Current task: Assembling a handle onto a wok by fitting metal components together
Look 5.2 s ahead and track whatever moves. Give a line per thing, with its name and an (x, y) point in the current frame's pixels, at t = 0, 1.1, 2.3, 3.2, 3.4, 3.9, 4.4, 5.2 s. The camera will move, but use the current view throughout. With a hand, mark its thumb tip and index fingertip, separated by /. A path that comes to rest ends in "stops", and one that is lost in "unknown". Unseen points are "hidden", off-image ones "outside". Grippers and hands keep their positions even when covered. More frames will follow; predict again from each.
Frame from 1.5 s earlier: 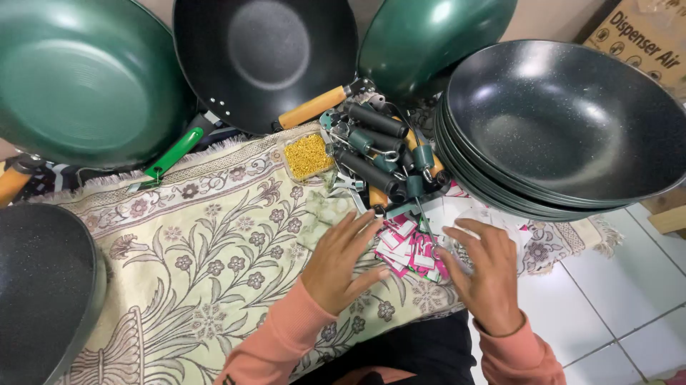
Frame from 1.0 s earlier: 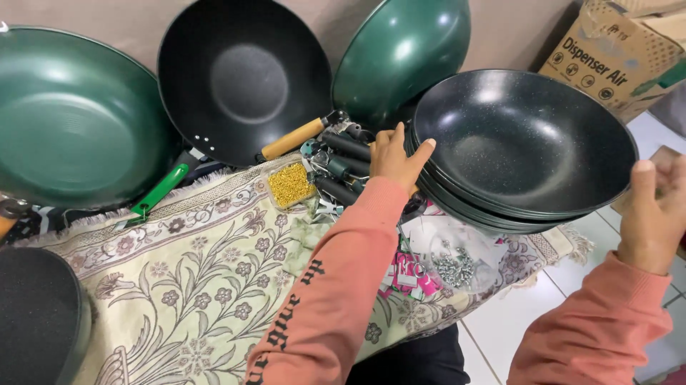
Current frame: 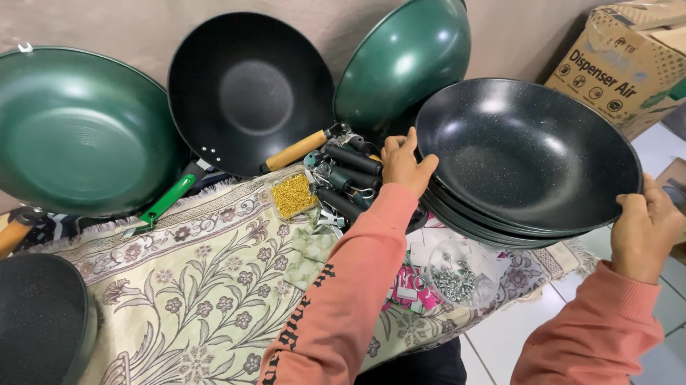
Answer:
black speckled wok without handle: (527, 154) (412, 182) (205, 306) (195, 293) stops
left hand: (429, 158)/(413, 128) (302, 274)/(257, 231) outside/(275, 376) (286, 340)/(281, 321) (286, 339)/(282, 321) (396, 356)/(405, 330) (431, 364)/(426, 305) (394, 356)/(388, 307)
right hand: (625, 199)/(620, 177) (538, 233)/(560, 181) (311, 299)/(308, 260) (322, 327)/(322, 287) (317, 322)/(318, 283) (433, 282)/(441, 260) (421, 282)/(420, 268) (414, 274)/(417, 260)

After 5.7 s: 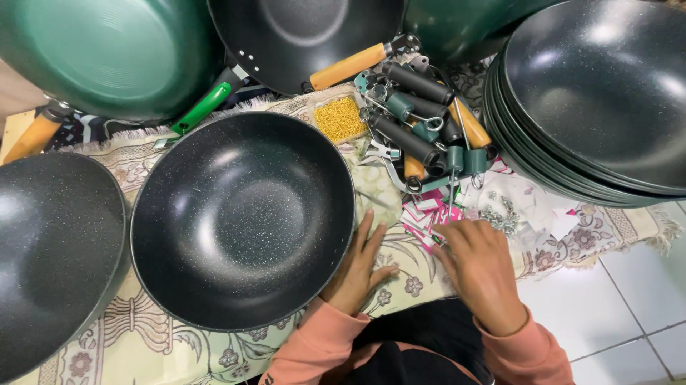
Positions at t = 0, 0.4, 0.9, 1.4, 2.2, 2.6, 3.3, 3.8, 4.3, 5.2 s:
left hand: (399, 270)/(384, 222) (397, 268)/(383, 226) (398, 268)/(384, 225) (339, 276)/(363, 240) (490, 272)/(482, 222) (489, 277)/(481, 224) (372, 275)/(358, 234) (364, 275)/(349, 239) (364, 276)/(357, 246) (361, 278)/(351, 245)
right hand: (432, 247)/(437, 228) (436, 244)/(429, 235) (427, 237)/(420, 227) (523, 213)/(511, 196) (479, 228)/(476, 213) (477, 213)/(476, 206) (415, 242)/(406, 227) (375, 251)/(363, 244) stops

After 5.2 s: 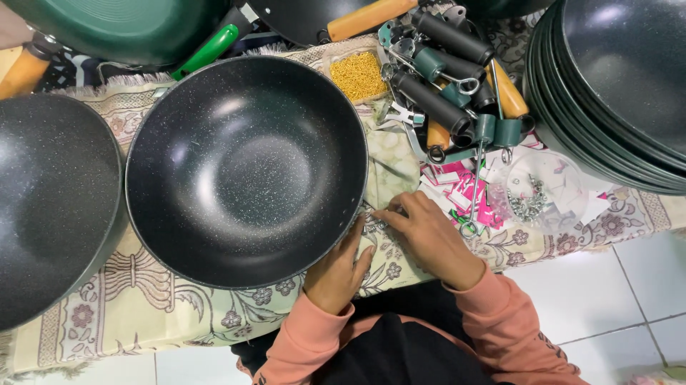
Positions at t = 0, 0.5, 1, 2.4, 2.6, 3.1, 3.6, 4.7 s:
clear plastic tub of screws: (538, 190) (538, 190) (538, 190) (543, 192) (542, 192) (448, 205) (412, 199) (415, 199)
few small silver screws: (374, 222) (386, 231) (386, 231) hidden hidden hidden hidden hidden
left hand: (370, 250)/(362, 215) (372, 252)/(365, 217) (391, 238)/(385, 197) (382, 238)/(386, 220) (382, 236)/(385, 229) (389, 243)/(375, 203) (387, 240)/(380, 198) (385, 239)/(380, 197)
right hand: (391, 228)/(379, 216) (395, 235)/(386, 224) (405, 238)/(399, 232) (491, 220)/(511, 207) (505, 213)/(516, 208) (436, 237)/(430, 238) (410, 201)/(407, 198) (396, 196)/(401, 203)

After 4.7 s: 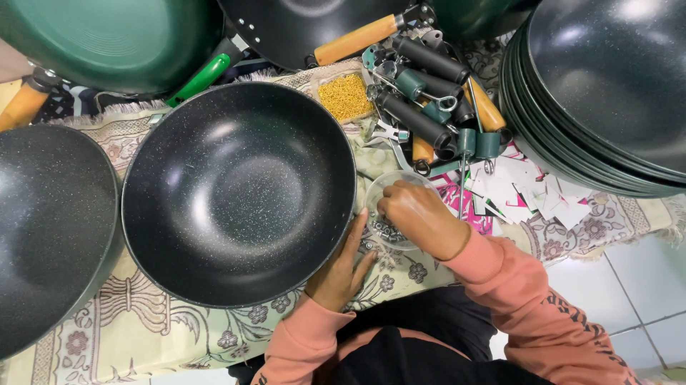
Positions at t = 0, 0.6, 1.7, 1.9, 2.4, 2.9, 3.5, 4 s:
left hand: (375, 251)/(368, 211) (375, 252)/(369, 211) (376, 253)/(368, 209) (377, 253)/(368, 209) (375, 255)/(365, 211) (364, 276)/(346, 237) (370, 279)/(350, 237) (369, 277)/(361, 237)
right hand: (385, 209)/(391, 216) (382, 213)/(382, 213) (382, 227)/(380, 220) (377, 224)/(380, 220) (384, 216)/(379, 214) (355, 257)/(353, 250) (386, 242)/(382, 233) (397, 259)/(404, 239)

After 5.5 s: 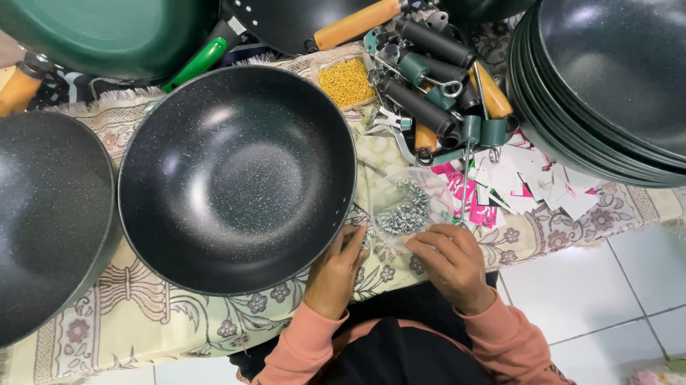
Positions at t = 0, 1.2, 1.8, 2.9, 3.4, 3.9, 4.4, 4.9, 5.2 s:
clear plastic tub of screws: (411, 207) (551, 195) (536, 196) stops
eye bolt with green sleeve: (471, 130) (471, 130) (471, 130) (464, 153) (399, 207) (392, 200) (395, 201) (417, 203) (407, 198)
left hand: (364, 250)/(365, 225) (380, 239)/(371, 207) (381, 239)/(354, 195) (395, 249)/(371, 200) (415, 215)/(419, 188) (390, 193)/(406, 189) (393, 193)/(407, 185) (425, 218)/(400, 175) (411, 227)/(390, 181)
right hand: (418, 246)/(410, 241) (534, 223)/(528, 221) (480, 218)/(497, 213) (461, 199)/(457, 197) (414, 223)/(421, 216) (410, 224)/(424, 201) (420, 224)/(420, 207) (426, 223)/(432, 196) (421, 209)/(421, 190)

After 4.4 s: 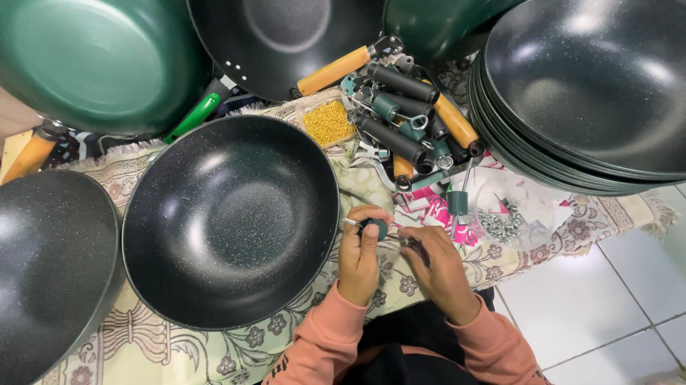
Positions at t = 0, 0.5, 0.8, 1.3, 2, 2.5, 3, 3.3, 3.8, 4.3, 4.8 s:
eye bolt with green sleeve: (374, 229) (397, 229) (388, 225) (381, 222) (381, 229) stops
metal handle bracket: (372, 152) (372, 152) (372, 152) (372, 152) (362, 152) (358, 160) (340, 168) (345, 184) stops
black tube handle grip: (394, 141) (394, 141) (394, 141) (394, 141) (394, 141) (394, 141) (394, 141) (374, 132) (370, 157) (379, 191) (383, 197)
left hand: (369, 222)/(383, 214) (405, 242)/(380, 204) (393, 252)/(370, 210) (352, 249)/(345, 214) (370, 215)/(357, 183) (369, 217)/(351, 187) (369, 217)/(347, 187) (373, 218)/(354, 189) (372, 217)/(351, 189) (381, 231)/(355, 189) (386, 233)/(362, 190)
right hand: (402, 248)/(400, 232) (408, 247)/(411, 221) (402, 234)/(400, 216) (391, 231)/(386, 215) (374, 163)/(369, 157) (368, 161)/(365, 160) (347, 173)/(341, 160) (371, 151)/(368, 144) (367, 168)/(373, 145) (388, 204)/(391, 187) (443, 201)/(436, 199)

